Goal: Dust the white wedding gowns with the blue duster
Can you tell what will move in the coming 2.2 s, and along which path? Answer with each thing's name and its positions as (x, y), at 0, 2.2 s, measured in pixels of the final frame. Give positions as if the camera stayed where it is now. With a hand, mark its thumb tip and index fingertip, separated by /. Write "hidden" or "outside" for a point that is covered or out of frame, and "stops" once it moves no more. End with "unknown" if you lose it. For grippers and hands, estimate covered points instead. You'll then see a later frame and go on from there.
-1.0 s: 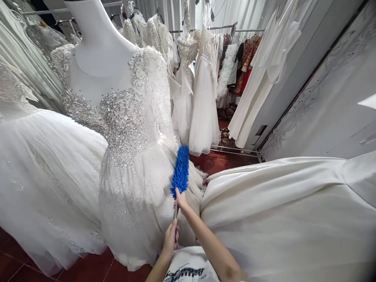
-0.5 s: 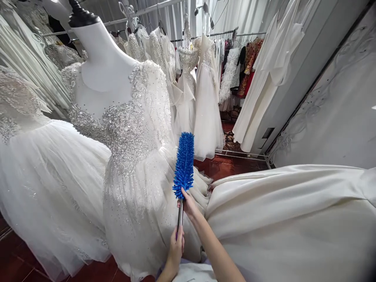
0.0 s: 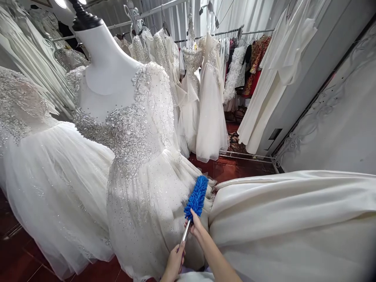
left hand: (182, 240)/(184, 253) (181, 250)/(183, 262)
right hand: (190, 206)/(187, 214) (189, 214)/(186, 220)

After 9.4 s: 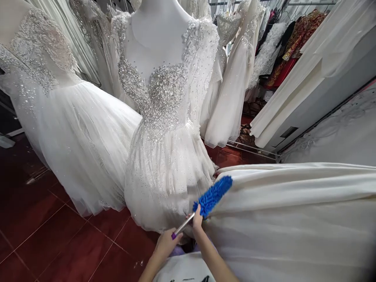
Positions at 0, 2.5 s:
blue duster with metal handle: (206, 204) (190, 215)
left hand: (181, 235)/(179, 241) (167, 240)/(164, 251)

